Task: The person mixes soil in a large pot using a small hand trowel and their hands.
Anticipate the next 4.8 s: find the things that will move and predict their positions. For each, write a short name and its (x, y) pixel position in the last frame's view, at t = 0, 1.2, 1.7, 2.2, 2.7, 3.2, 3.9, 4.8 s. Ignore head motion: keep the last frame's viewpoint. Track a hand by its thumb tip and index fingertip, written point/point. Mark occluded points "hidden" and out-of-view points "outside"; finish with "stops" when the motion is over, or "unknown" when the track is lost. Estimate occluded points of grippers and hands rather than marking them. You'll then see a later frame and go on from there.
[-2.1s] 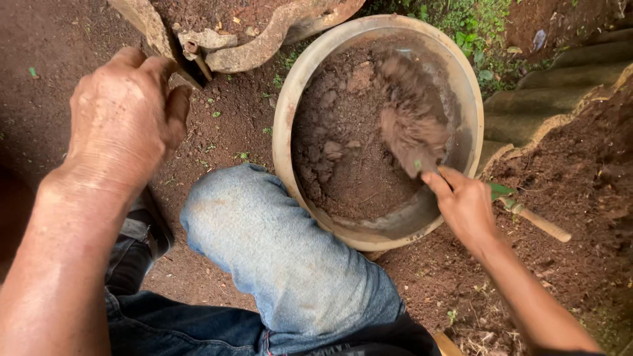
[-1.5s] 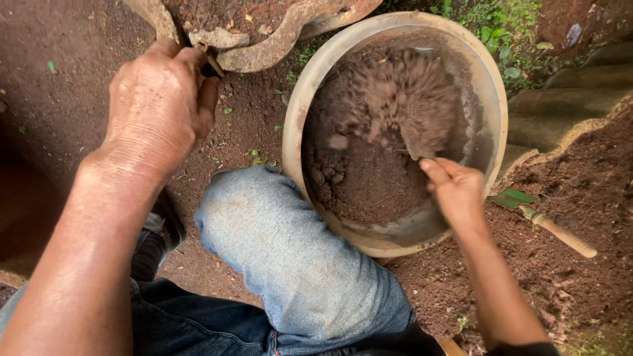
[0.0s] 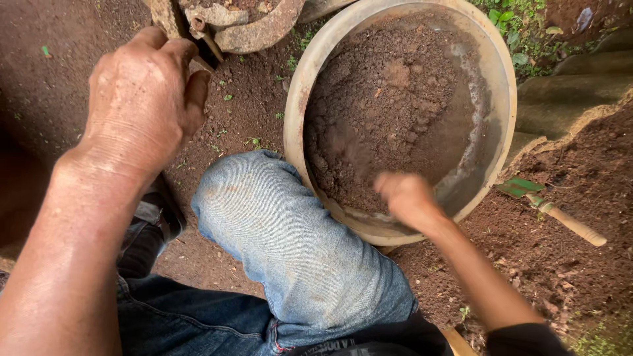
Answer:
small hand trowel with dark handle: (364, 170) (391, 135) (430, 109) (356, 183) (378, 172) (394, 184) (424, 195) (360, 160)
left hand: (192, 74)/(184, 52) (159, 88)/(141, 57) (177, 80)/(165, 55) (175, 84)/(163, 53) (173, 76)/(158, 46) (176, 81)/(160, 56) (158, 75)/(141, 46) (182, 78)/(171, 60)
right hand: (388, 178)/(395, 199) (404, 141)/(402, 168) (412, 149)/(400, 161) (380, 180)/(389, 200) (396, 174)/(400, 195) (406, 197)/(420, 208) (454, 215)/(453, 220) (356, 156)/(365, 165)

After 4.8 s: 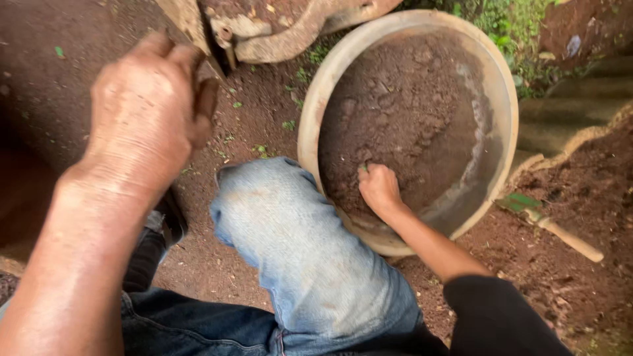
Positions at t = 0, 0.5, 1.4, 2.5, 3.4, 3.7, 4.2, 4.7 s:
small hand trowel with dark handle: (364, 166) (361, 158) (366, 167) (366, 167) (355, 164) (357, 148) (405, 161) (397, 184)
left hand: (202, 79)/(192, 62) (215, 76)/(209, 62) (201, 79)/(190, 61) (212, 80)/(211, 50) (194, 77)/(186, 60) (212, 79)/(205, 63) (239, 61)/(218, 48) (222, 98)/(206, 60)
right hand: (359, 162)/(367, 171) (362, 154)/(362, 161) (376, 117)/(376, 113) (386, 147)/(383, 138) (359, 161)/(360, 174) (355, 149)/(359, 164) (408, 180)/(410, 195) (406, 206)/(409, 223)

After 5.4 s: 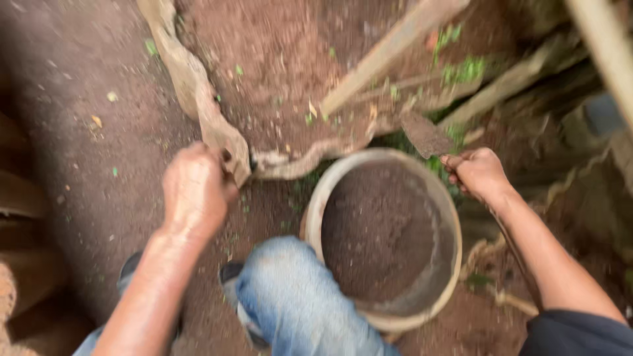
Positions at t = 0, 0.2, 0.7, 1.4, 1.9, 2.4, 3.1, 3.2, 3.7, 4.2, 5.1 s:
small hand trowel with dark handle: (435, 146) (420, 208) (363, 218) (373, 221) (381, 226) (384, 220) (379, 225) (379, 225) (393, 210) (408, 218) (398, 218)
left hand: (227, 182)/(224, 154) (219, 179)/(217, 159) (248, 165)/(245, 160) (244, 171)/(245, 161) (239, 172)/(237, 161) (241, 174)/(237, 164) (256, 167)/(252, 160) (257, 170)/(254, 162) (244, 172)/(240, 161) (254, 168)/(248, 160) (258, 167)/(255, 164)
right hand: (442, 160)/(447, 175) (431, 218)/(434, 220) (376, 225)/(382, 223) (387, 231)/(395, 236) (396, 245)/(391, 241) (384, 237)/(387, 246) (411, 194)/(410, 189) (443, 195)/(440, 192) (397, 232)/(399, 222) (409, 243)/(409, 238) (397, 228)/(402, 225)

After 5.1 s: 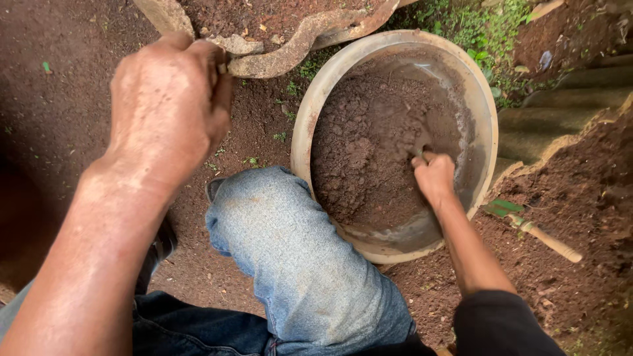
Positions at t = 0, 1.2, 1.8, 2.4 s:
small hand trowel with dark handle: (420, 148) (431, 166) (387, 181) (381, 161)
left hand: (214, 82)/(210, 75) (215, 80)/(213, 62) (200, 104)/(196, 71) (219, 84)/(221, 76)
right hand: (418, 160)/(424, 155) (438, 189)/(442, 180) (387, 197)/(389, 199) (384, 164)/(383, 174)

